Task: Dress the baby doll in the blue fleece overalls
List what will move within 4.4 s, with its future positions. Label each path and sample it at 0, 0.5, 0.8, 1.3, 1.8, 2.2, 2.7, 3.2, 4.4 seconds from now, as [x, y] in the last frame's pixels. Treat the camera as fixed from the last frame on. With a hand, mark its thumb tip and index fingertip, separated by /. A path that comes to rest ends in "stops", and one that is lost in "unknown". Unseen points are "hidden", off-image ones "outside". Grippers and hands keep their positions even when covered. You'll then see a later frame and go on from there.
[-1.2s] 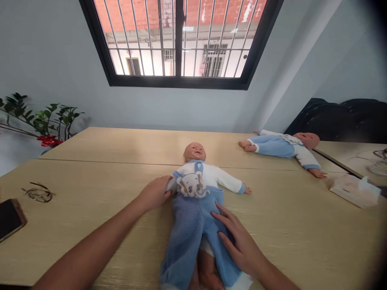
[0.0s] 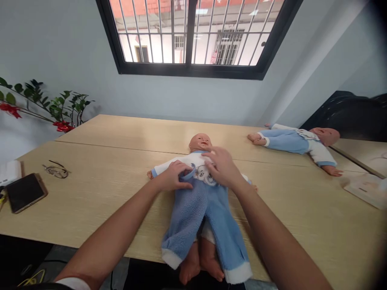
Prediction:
blue fleece overalls: [201, 205] [201, 208] [200, 211] [211, 213] [211, 205] [210, 207] [212, 207] [215, 202] [226, 250]
baby doll in white top: [201, 189] [201, 189] [201, 189] [201, 189] [201, 189] [201, 189] [201, 189] [201, 189] [198, 177]
left hand: [193, 187]/[192, 174] [189, 192]/[190, 166] [192, 190]/[183, 186] [198, 209]/[202, 190] [193, 192]/[198, 187] [188, 172]/[195, 173] [192, 189]/[191, 190] [190, 188]/[197, 185] [214, 265]/[222, 252]
right hand: [207, 162]/[203, 158] [197, 168]/[195, 173] [191, 186]/[198, 187] [209, 173]/[202, 171] [202, 180]/[195, 176] [199, 201]/[186, 185] [205, 193]/[189, 179] [203, 192]/[191, 179] [180, 192]/[183, 185]

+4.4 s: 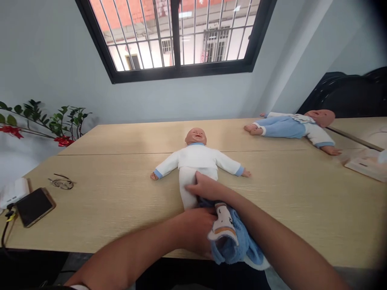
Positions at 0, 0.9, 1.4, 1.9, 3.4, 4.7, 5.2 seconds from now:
blue fleece overalls: [233, 238] [210, 207] [220, 219] hidden [186, 216] [197, 189] [209, 167]
baby doll in white top: [198, 171] [205, 159] [207, 155] [208, 155] [212, 158] stops
left hand: [223, 253]/[230, 240] [181, 189]/[191, 173] [191, 196]/[198, 202] unknown
right hand: [182, 188]/[185, 181] [206, 173]/[198, 161] [203, 160]/[205, 144] [197, 165]/[201, 143] [197, 167]/[198, 146] [198, 166]/[193, 155] [222, 145]/[229, 137]

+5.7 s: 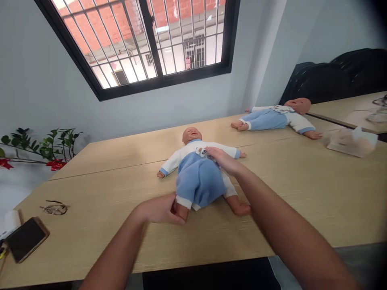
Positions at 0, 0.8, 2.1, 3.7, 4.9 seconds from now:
blue fleece overalls: [199, 177] [195, 185] [190, 184] [202, 185] [199, 181]
right hand: [205, 149]/[201, 151] [199, 169]/[192, 157] [203, 156]/[208, 163] [206, 150]/[200, 157] [205, 160]/[198, 159]

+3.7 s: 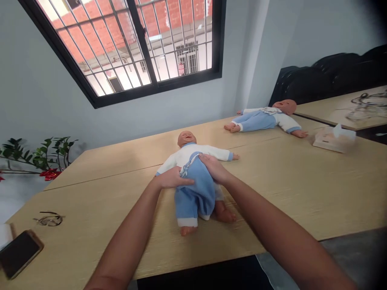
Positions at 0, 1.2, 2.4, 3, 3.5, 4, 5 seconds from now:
blue fleece overalls: [196, 187] [193, 184] [192, 183] [195, 184] [196, 193] [200, 190] [207, 186]
right hand: [198, 153]/[194, 160] [197, 162]/[191, 162] [195, 176]/[189, 172] [214, 190]/[212, 180] [224, 176]/[220, 179] [211, 160]/[214, 151] [214, 166]/[213, 160]

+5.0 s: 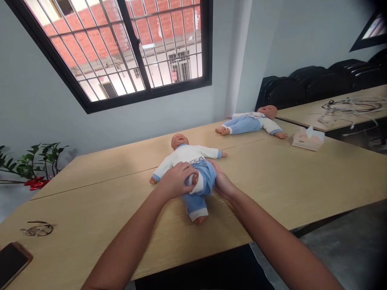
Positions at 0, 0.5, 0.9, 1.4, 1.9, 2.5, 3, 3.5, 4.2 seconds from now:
blue fleece overalls: [200, 184] [199, 184] [202, 179] [199, 175] [204, 184] [199, 184] [199, 184] [199, 182] [197, 176]
left hand: [193, 183]/[198, 176] [192, 182]/[193, 170] [198, 189]/[197, 177] [218, 214]/[220, 201] [194, 175]/[193, 169] [179, 171]/[184, 171] [172, 162]/[171, 161] [180, 178]/[180, 177] [185, 187]/[183, 181]
right hand: [206, 165]/[205, 160] [202, 171]/[201, 158] [211, 159]/[208, 159] [210, 155]/[210, 155] [213, 156]/[212, 155] [202, 228]/[203, 213] [222, 217]/[224, 209] [213, 219]/[215, 204] [219, 187]/[222, 192]

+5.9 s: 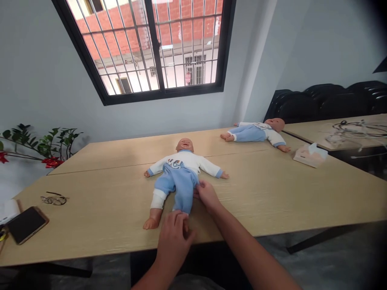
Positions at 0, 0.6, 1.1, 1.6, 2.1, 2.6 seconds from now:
left hand: [193, 229]/[189, 220] [151, 216]/[147, 207] [146, 211]/[145, 212] [135, 205]/[137, 202] [155, 222]/[154, 222] [177, 246]/[175, 236]
right hand: [194, 183]/[194, 183] [197, 176]/[197, 179] [196, 188]/[202, 181] [189, 180]/[190, 175] [194, 175]/[194, 171] unknown

